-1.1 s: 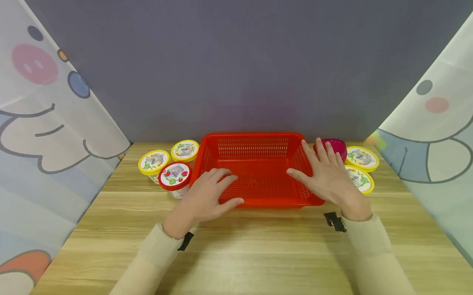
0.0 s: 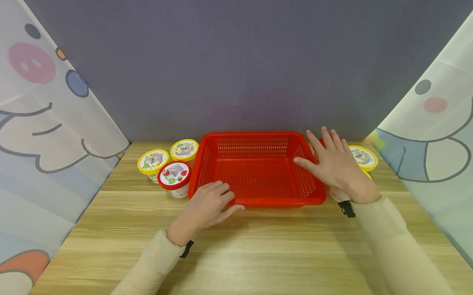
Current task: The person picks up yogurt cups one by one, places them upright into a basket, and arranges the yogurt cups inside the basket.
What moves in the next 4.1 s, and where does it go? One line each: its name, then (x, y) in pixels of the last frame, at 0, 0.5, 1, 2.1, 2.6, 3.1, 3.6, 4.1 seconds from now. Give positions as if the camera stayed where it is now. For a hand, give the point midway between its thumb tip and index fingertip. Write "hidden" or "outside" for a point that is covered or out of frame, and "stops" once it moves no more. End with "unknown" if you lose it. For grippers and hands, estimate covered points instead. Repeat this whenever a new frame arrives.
yogurt cup with magenta lid: (330, 154) (330, 154) (330, 154) (327, 158) (328, 156) (327, 156) (326, 150) (326, 142)
right hand: (305, 146) (311, 136) (318, 132) (321, 142) (321, 147) (322, 146) (322, 140) (323, 129)

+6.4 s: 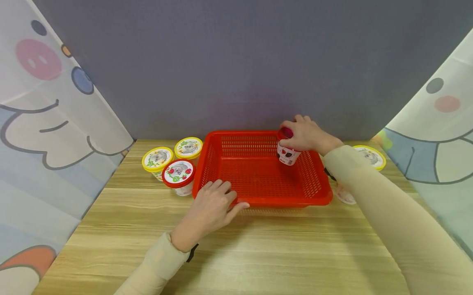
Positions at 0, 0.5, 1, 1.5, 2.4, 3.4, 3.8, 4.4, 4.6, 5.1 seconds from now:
right hand: (282, 135) (280, 143) (277, 145) (275, 135) (297, 135) (342, 149) (346, 164) (346, 174) (345, 173) (345, 179)

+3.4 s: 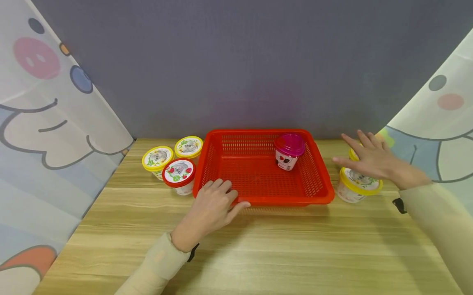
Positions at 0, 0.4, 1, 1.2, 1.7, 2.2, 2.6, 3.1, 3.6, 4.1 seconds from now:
yogurt cup with yellow-rimmed lid: (356, 184) (356, 184) (356, 184) (356, 184) (353, 185) (352, 185) (353, 184) (355, 178) (352, 175) (353, 164)
right hand: (343, 147) (348, 163) (347, 173) (347, 172) (346, 177) (346, 177) (348, 173) (349, 166) (346, 163) (352, 151)

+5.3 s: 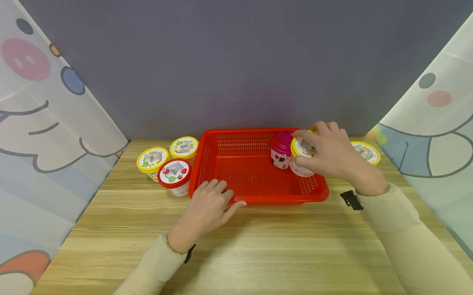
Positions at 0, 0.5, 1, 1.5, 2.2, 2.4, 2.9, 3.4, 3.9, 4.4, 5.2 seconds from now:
yogurt cup with yellow-rimmed lid: (305, 155) (293, 165) (288, 173) (286, 179) stops
right hand: (299, 147) (285, 159) (276, 169) (276, 178) (274, 179) (274, 175) (284, 161) (302, 156) (321, 148) (333, 143) (347, 143)

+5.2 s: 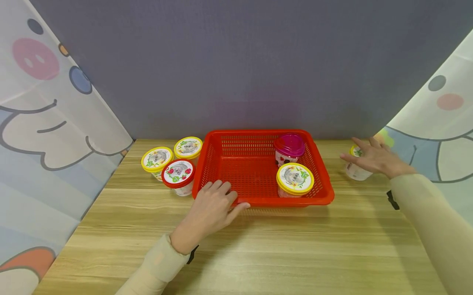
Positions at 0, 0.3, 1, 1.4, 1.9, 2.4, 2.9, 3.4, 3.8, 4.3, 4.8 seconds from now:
yogurt cup with yellow-rimmed lid: (362, 162) (362, 162) (361, 164) (358, 162) (354, 155) (345, 149) (338, 144) (327, 141) (318, 142) (300, 144) (283, 142)
right hand: (354, 146) (356, 150) (356, 152) (353, 149) (347, 142) (340, 136) (333, 131) (320, 129) (309, 130) (291, 133) (273, 132)

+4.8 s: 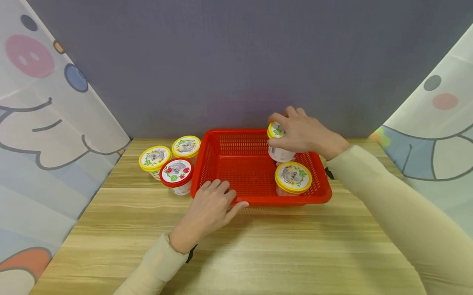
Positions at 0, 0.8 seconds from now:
yogurt cup with yellow-rimmed lid: (282, 141) (264, 138)
right hand: (272, 131) (251, 127)

